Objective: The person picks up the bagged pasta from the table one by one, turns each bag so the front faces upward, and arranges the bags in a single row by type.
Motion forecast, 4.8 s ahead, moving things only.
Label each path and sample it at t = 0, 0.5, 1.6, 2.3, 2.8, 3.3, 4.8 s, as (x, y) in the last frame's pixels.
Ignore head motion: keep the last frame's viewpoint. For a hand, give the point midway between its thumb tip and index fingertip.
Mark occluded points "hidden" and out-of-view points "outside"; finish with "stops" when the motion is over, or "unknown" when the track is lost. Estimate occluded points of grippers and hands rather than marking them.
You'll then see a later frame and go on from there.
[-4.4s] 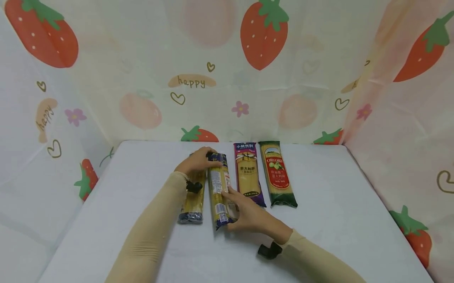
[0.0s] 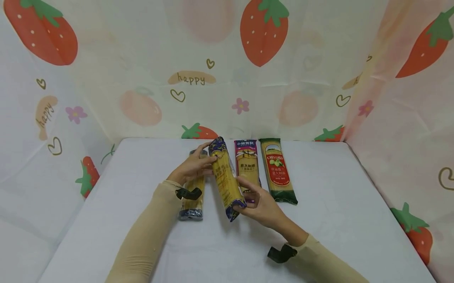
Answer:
yellow spaghetti bag with navy ends: (226, 178) (227, 178) (222, 173) stops
left hand: (212, 149) (214, 150) (216, 151) (216, 150) (216, 153) (217, 155) (200, 153)
right hand: (232, 188) (233, 188) (224, 183) (221, 180) (221, 182) (220, 185) (196, 199)

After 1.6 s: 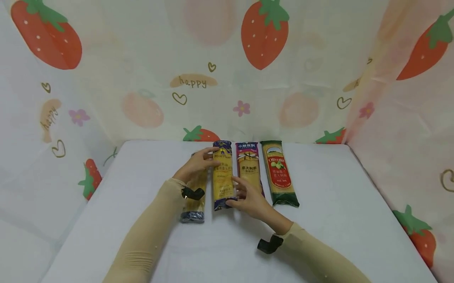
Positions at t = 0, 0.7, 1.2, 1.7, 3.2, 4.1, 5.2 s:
left hand: (218, 153) (218, 152) (218, 155) (219, 157) (202, 155) (200, 157) (197, 154)
right hand: (225, 185) (222, 182) (222, 184) (222, 187) (197, 201) stops

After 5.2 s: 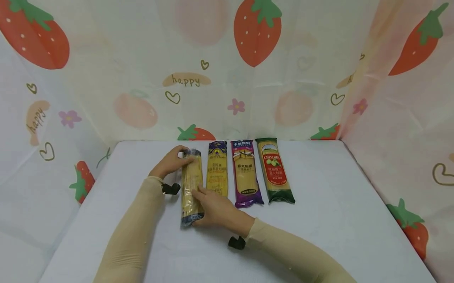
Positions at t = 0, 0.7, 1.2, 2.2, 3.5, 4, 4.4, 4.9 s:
clear La Sicilia spaghetti bag with blue label: (192, 187) (205, 183) (211, 182) (211, 184) (214, 180) stops
right hand: (193, 203) (207, 200) (214, 199) (217, 198) (222, 193) stops

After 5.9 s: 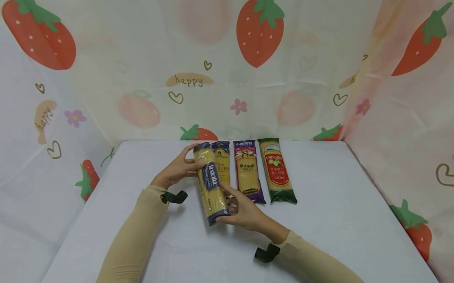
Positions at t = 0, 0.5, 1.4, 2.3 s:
clear La Sicilia spaghetti bag with blue label: (211, 182) (205, 179) (195, 174) (193, 174)
right hand: (216, 196) (211, 194) (200, 188) (195, 187)

